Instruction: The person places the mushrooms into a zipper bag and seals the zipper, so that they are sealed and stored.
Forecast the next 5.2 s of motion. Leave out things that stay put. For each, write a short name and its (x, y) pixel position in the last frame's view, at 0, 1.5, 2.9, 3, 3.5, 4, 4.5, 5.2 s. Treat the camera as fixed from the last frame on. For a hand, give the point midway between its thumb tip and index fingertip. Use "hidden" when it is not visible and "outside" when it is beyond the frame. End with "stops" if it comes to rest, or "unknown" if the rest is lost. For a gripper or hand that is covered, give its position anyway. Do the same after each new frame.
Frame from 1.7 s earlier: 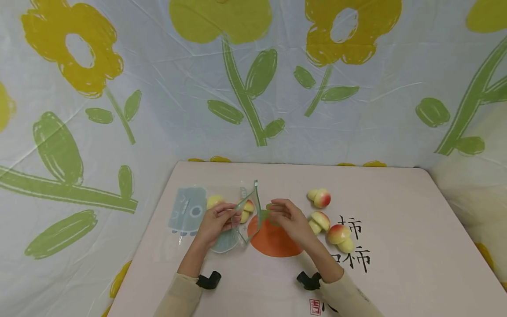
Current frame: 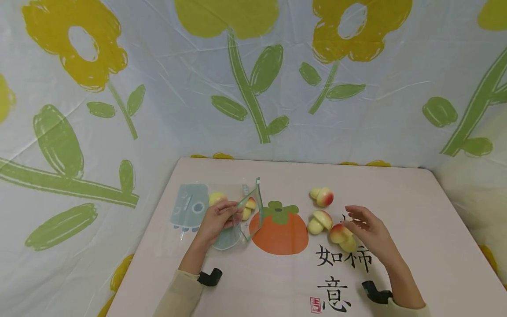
yellow toy mushroom with red cap: (342, 236) (343, 236) (314, 206) (311, 205) (286, 201) (270, 203) (258, 206) (246, 206)
right hand: (347, 216) (345, 231) (318, 205) (314, 203) (289, 198) (272, 199) (260, 203) (259, 205)

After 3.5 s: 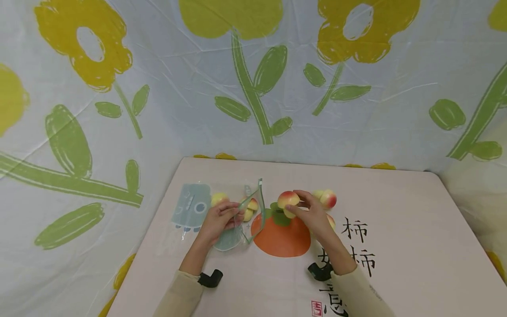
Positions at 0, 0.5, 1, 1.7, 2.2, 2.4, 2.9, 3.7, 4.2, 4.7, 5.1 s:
yellow toy mushroom with red cap: (288, 203) (273, 205) (260, 207) (248, 207) stops
right hand: (291, 200) (274, 201) (263, 204) (261, 206) (263, 207) (266, 207) (274, 206) (311, 205) (336, 208) (339, 213) (330, 218)

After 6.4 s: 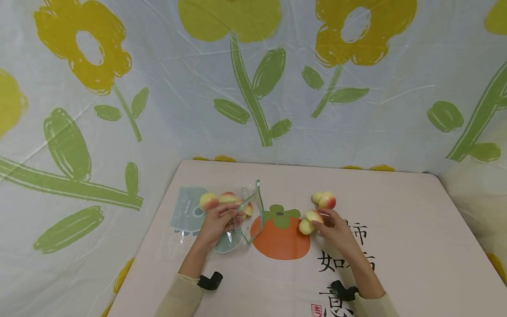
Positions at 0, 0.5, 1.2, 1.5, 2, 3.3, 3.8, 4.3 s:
yellow toy mushroom with red cap: (311, 222) (295, 218) (267, 210) (261, 209) (253, 212) (245, 219) stops
right hand: (317, 216) (301, 213) (271, 205) (265, 204) (257, 206) (267, 207) (283, 207) (300, 204)

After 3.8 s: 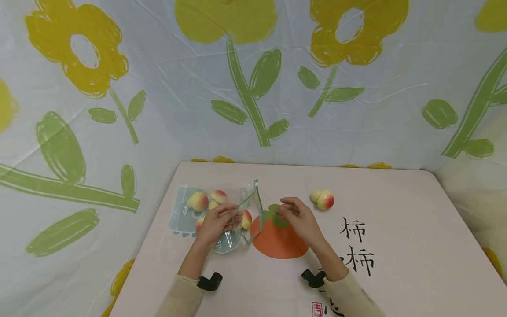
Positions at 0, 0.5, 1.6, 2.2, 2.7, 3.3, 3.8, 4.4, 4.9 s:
yellow toy mushroom with red cap: (322, 199) (322, 199) (322, 199) (322, 199) (322, 199) (320, 200) (309, 199) (285, 205) (268, 207)
right hand: (282, 206) (299, 203) (332, 187) (333, 189) (330, 196) (327, 197) (316, 197) (291, 202) (271, 204)

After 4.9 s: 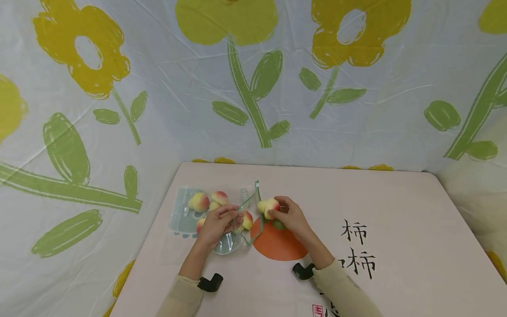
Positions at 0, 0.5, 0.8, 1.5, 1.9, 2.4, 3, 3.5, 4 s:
yellow toy mushroom with red cap: (269, 208) (259, 208) (254, 208) (246, 203) stops
left hand: (239, 212) (239, 212) (239, 212) (239, 211) (240, 211) (244, 213) (251, 217) (261, 226) (260, 219)
right hand: (272, 205) (261, 206) (262, 207) (261, 206) (264, 205) (271, 205) (277, 205) (281, 204) (281, 204)

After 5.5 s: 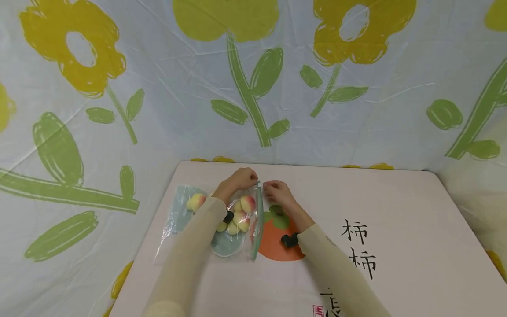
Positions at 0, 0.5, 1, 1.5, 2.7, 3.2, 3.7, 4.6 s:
right hand: (265, 185) (261, 186) (260, 187) (261, 190) (259, 201) (259, 206) (258, 210) (259, 218)

